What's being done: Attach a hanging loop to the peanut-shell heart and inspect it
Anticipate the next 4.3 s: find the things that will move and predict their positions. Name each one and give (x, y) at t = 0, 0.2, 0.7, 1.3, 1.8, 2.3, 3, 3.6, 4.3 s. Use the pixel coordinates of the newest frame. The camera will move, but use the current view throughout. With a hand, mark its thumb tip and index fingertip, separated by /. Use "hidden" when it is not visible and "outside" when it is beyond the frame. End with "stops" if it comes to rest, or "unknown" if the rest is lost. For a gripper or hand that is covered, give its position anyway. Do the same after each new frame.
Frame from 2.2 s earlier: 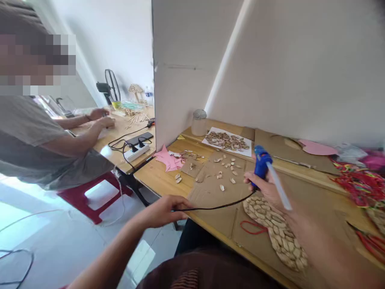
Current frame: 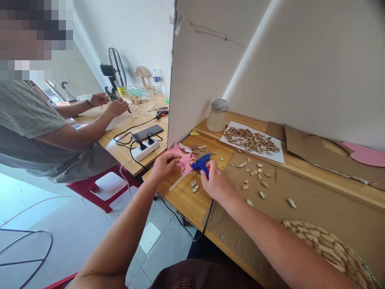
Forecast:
black power plug with cord: (142, 146) (142, 146) (142, 146) (142, 146) (142, 146) (140, 146) (143, 146) (144, 145) (172, 142)
left hand: (179, 159)/(181, 158) (171, 161)/(173, 158) (158, 168)/(159, 165) (137, 152)/(139, 147) (132, 150)/(132, 144) (140, 143)/(140, 140) (141, 143)/(142, 142) (139, 141)/(141, 141) (163, 144)/(166, 139)
right hand: (203, 171)/(207, 166) (203, 170)/(207, 166) (199, 178)/(200, 172) (196, 185)/(190, 185) (234, 165)/(231, 163) (185, 167)/(180, 167) (155, 156)/(144, 155) (154, 155)/(143, 153) (151, 162)/(155, 164)

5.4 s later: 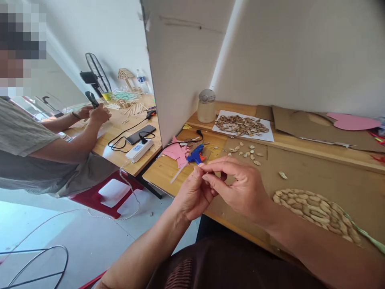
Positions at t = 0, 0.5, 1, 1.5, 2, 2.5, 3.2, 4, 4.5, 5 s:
left hand: (199, 167)/(210, 170) (268, 198)/(255, 198) (319, 223)/(300, 225) (307, 210)/(306, 218) (265, 202)/(259, 207) (286, 230)/(299, 223) (286, 244)/(297, 242) unknown
right hand: (208, 175)/(201, 171) (282, 205)/(278, 211) (335, 232)/(338, 239) (359, 245)/(359, 253) outside (348, 249)/(332, 214) (314, 222)/(297, 196) (323, 211)/(302, 187) (327, 205)/(322, 186) (346, 215)/(339, 213)

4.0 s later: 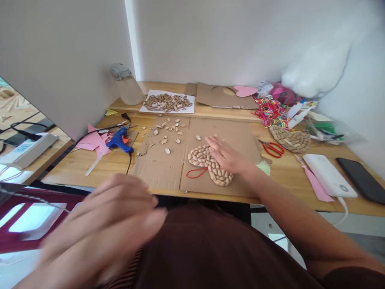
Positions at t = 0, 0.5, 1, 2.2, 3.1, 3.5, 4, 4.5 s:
peanut-shell heart with red loop and green tassel: (212, 163) (212, 163) (212, 162) (220, 132) (248, 91) (275, 46) outside outside
right hand: (208, 153)/(203, 142) (218, 150)/(218, 138) (231, 153)/(230, 153) (242, 160)/(241, 158) unknown

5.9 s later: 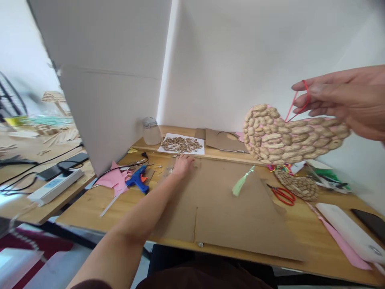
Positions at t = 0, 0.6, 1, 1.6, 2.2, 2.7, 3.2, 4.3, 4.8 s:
peanut-shell heart with red loop and green tassel: (289, 139) (286, 138) (274, 141) (280, 137) (277, 142) (276, 142) (289, 133) (283, 145) (295, 140)
left hand: (192, 163)/(195, 162) (222, 168)/(220, 178) (220, 180)/(222, 178) (219, 176)/(218, 179) (217, 174)/(219, 179) (217, 175)/(219, 178) (209, 169)/(211, 169) unknown
right hand: (302, 93)/(297, 97) (320, 80)/(313, 83) (295, 92)/(293, 90) (306, 75)/(303, 79) (299, 82)/(300, 84) (302, 83)/(300, 82) (346, 73)/(350, 74) (319, 85)/(324, 94) (331, 83)/(329, 93)

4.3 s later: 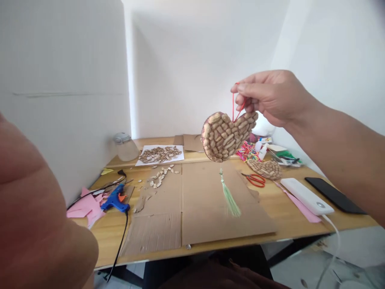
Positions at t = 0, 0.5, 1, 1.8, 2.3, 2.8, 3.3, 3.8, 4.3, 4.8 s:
peanut-shell heart with red loop and green tassel: (227, 137) (237, 132) (247, 136) (237, 141) (229, 144) (233, 141) (236, 138) (238, 136) (236, 133) (242, 131)
right hand: (236, 90)/(239, 96) (246, 87)/(246, 95) (267, 85)/(264, 89) (242, 103)/(247, 113) (235, 102)/(237, 104) (240, 97)/(240, 98) (241, 90)/(241, 91) (238, 86)/(239, 86) (236, 81)/(237, 80) (243, 73)/(246, 72)

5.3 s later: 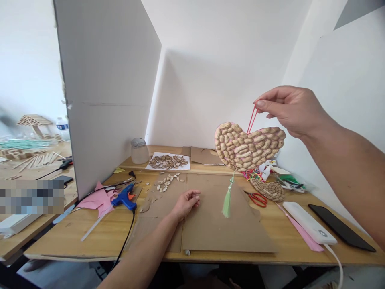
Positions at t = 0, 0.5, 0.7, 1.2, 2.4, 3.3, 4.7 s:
peanut-shell heart with red loop and green tassel: (248, 148) (241, 149) (241, 149) (246, 151) (289, 143) (277, 149) (236, 142)
right hand: (255, 104)/(257, 104) (253, 106)/(255, 107) (254, 106)/(255, 107) (257, 106)/(259, 107) (295, 86)/(294, 87) (281, 91)/(281, 94) (245, 98)/(247, 96)

